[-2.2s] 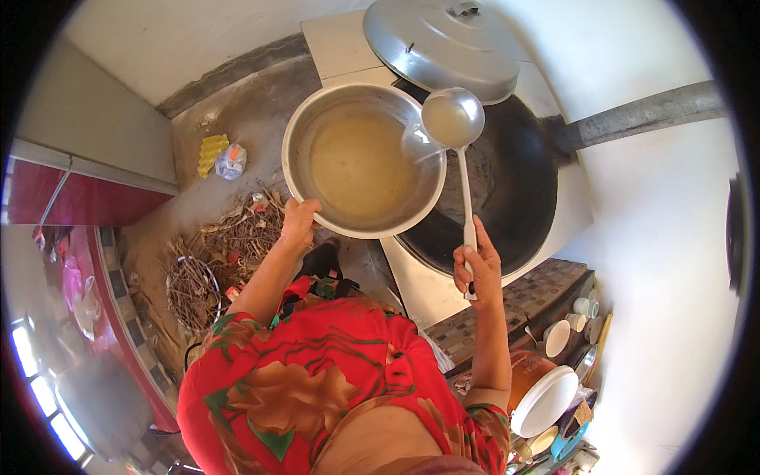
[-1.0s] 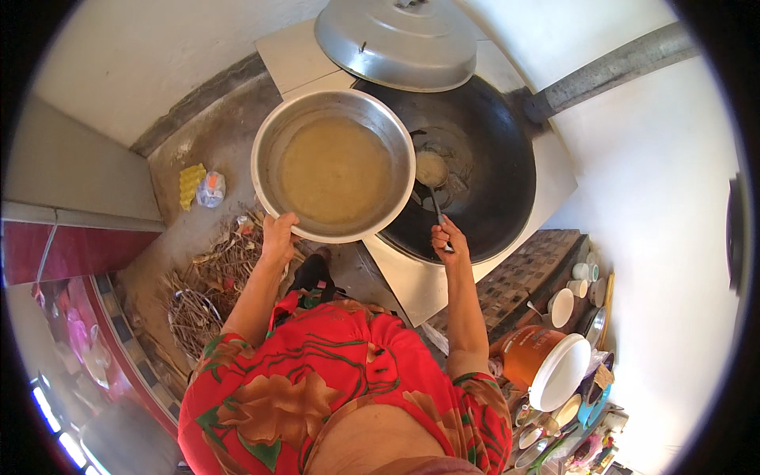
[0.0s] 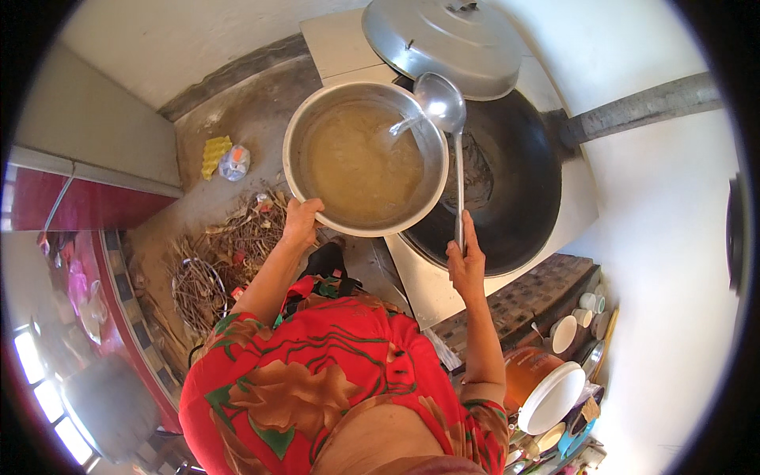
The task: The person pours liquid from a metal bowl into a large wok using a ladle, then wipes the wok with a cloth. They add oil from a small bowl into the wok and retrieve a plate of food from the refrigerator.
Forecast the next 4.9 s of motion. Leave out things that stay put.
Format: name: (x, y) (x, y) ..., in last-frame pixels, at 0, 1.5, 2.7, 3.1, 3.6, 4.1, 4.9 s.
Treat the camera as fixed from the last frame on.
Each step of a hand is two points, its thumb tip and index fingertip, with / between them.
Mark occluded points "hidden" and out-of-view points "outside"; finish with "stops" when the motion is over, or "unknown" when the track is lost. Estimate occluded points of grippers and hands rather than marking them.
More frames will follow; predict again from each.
long metal ladle: (457, 154) (474, 165) (459, 201) (466, 181) (460, 163) (501, 193) (457, 194)
right hand: (453, 245)/(466, 214) (481, 234)/(484, 207) (460, 232)/(463, 222) (477, 229)/(475, 212) (459, 247)/(471, 215) (484, 240)/(498, 221) (466, 229)/(464, 215)

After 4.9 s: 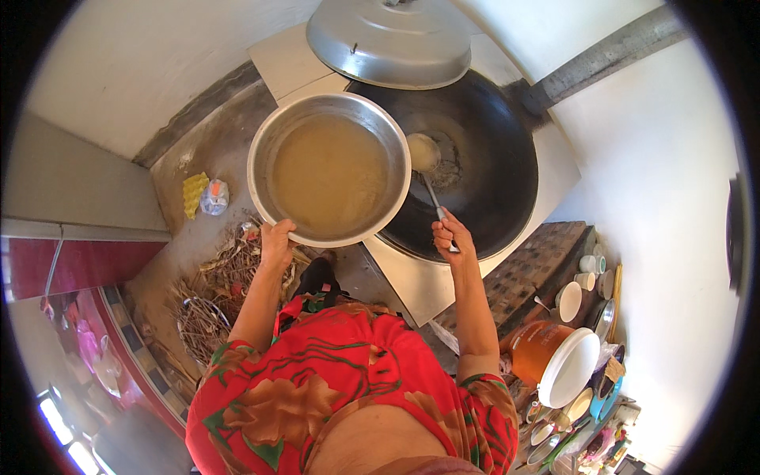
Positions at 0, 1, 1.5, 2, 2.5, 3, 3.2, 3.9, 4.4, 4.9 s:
long metal ladle: (430, 186) (443, 140) (474, 188) (426, 185) (435, 158) (455, 157) (479, 182) (425, 187) (433, 154) (454, 154)
right hand: (445, 219)/(441, 206) (448, 223)/(458, 193) (457, 226)/(468, 211) (443, 221)/(439, 207) (449, 230)/(452, 200) (453, 222)/(463, 196) (464, 224)/(475, 205) (441, 220)/(437, 206) (448, 228)/(452, 198) (450, 226)/(461, 199)

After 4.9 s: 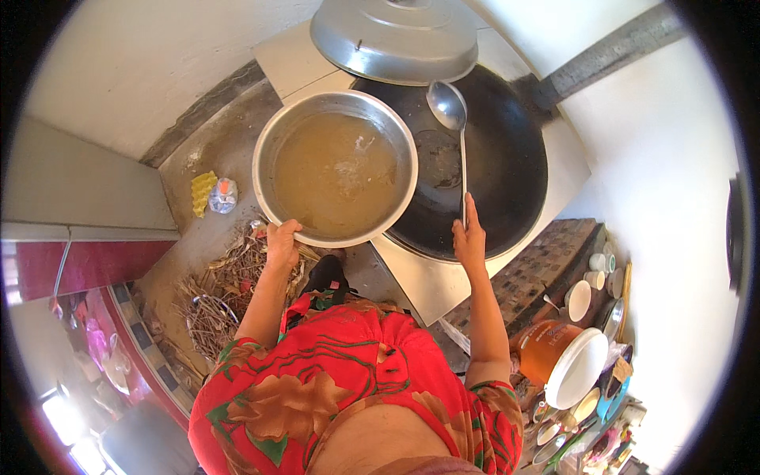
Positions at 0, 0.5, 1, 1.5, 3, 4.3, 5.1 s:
long metal ladle: (462, 151) (465, 187) (442, 176) (432, 159) (448, 168) (451, 186) (439, 155)
right hand: (459, 224)/(469, 197) (455, 222)/(465, 206) (455, 221)/(453, 203) (445, 240)/(452, 208) (461, 224)/(460, 202) (446, 220)/(455, 206) (450, 236)/(456, 204)

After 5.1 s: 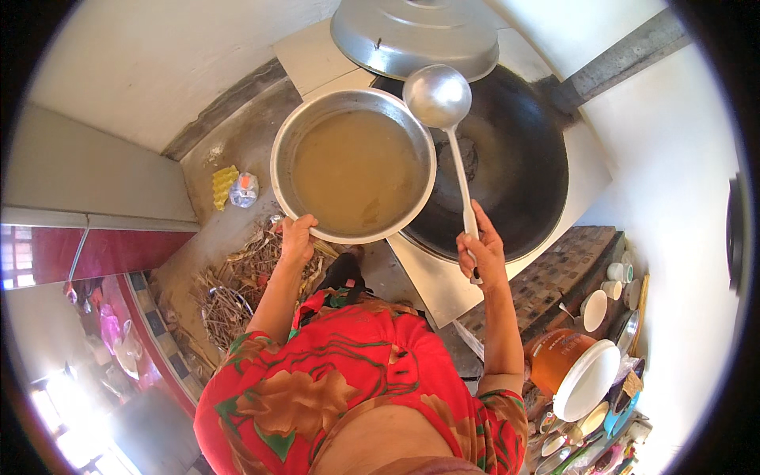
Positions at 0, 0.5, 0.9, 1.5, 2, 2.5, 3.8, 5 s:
long metal ladle: (456, 154) (487, 159) (488, 185) (464, 175) (446, 157) (500, 182) (445, 158) (462, 174)
right hand: (465, 237)/(473, 205) (477, 222)/(489, 198) (475, 224)/(486, 208) (475, 231)/(476, 209) (456, 246)/(465, 212) (486, 222)/(497, 205) (451, 243)/(461, 211) (469, 235)/(473, 212)

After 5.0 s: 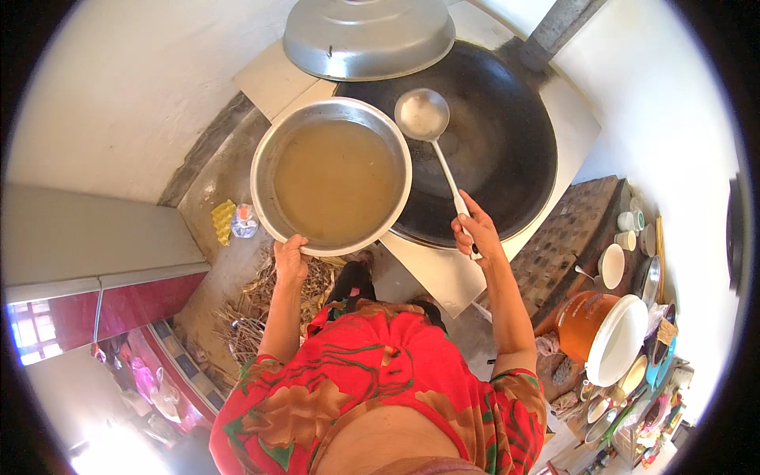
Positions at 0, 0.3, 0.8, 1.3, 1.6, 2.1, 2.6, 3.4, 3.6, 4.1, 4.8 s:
large metal bowl: (331, 177) (331, 177) (332, 176) (332, 176) (332, 176) (333, 177) (330, 180) (414, 207) (451, 229) (500, 297) (467, 401)
long metal ladle: (442, 160) (425, 151) (480, 158) (441, 178) (446, 152) (414, 137) (397, 84) (544, 169) (584, 219) (600, 366) (500, 466)
left hand: (304, 239)/(301, 231) (303, 239)/(301, 230) (303, 239)/(297, 231) (303, 239)/(300, 230) (303, 238)/(301, 232) (305, 238)/(302, 226) (308, 244)/(303, 227) (346, 256)/(349, 231) (371, 262)/(379, 236) (421, 287)/(441, 263) (428, 375)/(449, 361)
right hand: (461, 220)/(462, 195) (451, 238)/(455, 202) (477, 205)/(484, 183) (454, 210)/(456, 194) (460, 218)/(463, 191) (440, 219)/(436, 207) (400, 149)/(402, 140) (506, 243)/(512, 220) (534, 290)/(544, 264) (521, 394)/(534, 380) (453, 462)/(460, 455)

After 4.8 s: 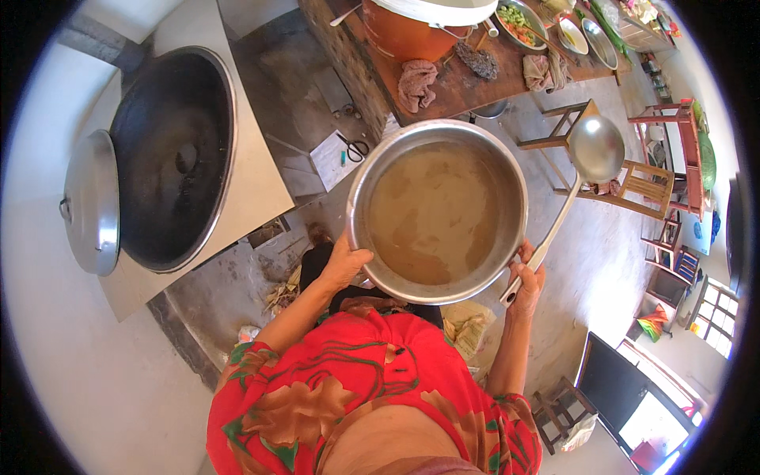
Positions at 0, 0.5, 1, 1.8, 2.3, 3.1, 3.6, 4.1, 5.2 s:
large metal bowl: (437, 211) (439, 225) (415, 200) (405, 179) (405, 179) (414, 175) stops
long metal ladle: (570, 199) (524, 241) (487, 214) (458, 184) (458, 186) (483, 227) (477, 260) (485, 253) (521, 185)
pinkish-brown cloth: (417, 85) (417, 85) (417, 85) (417, 85) (417, 85) (420, 82) (494, 86) (478, 107) (438, 118)
left hand: (368, 253)/(368, 218) (387, 232)/(391, 215) (370, 204)/(372, 190) (371, 179)/(374, 167) (374, 182)/(366, 164) (420, 102)/(417, 78) (485, 95)/(498, 86) (464, 116)/(480, 117) (424, 127)/(439, 122)
right hand: (521, 265)/(522, 246) (490, 273)/(491, 264) (456, 239)/(456, 230) (435, 211)/(437, 204) (431, 214)/(433, 209) (449, 267)/(454, 265) (448, 290)/(450, 289) (455, 286)/(456, 283) (487, 247)/(495, 243)

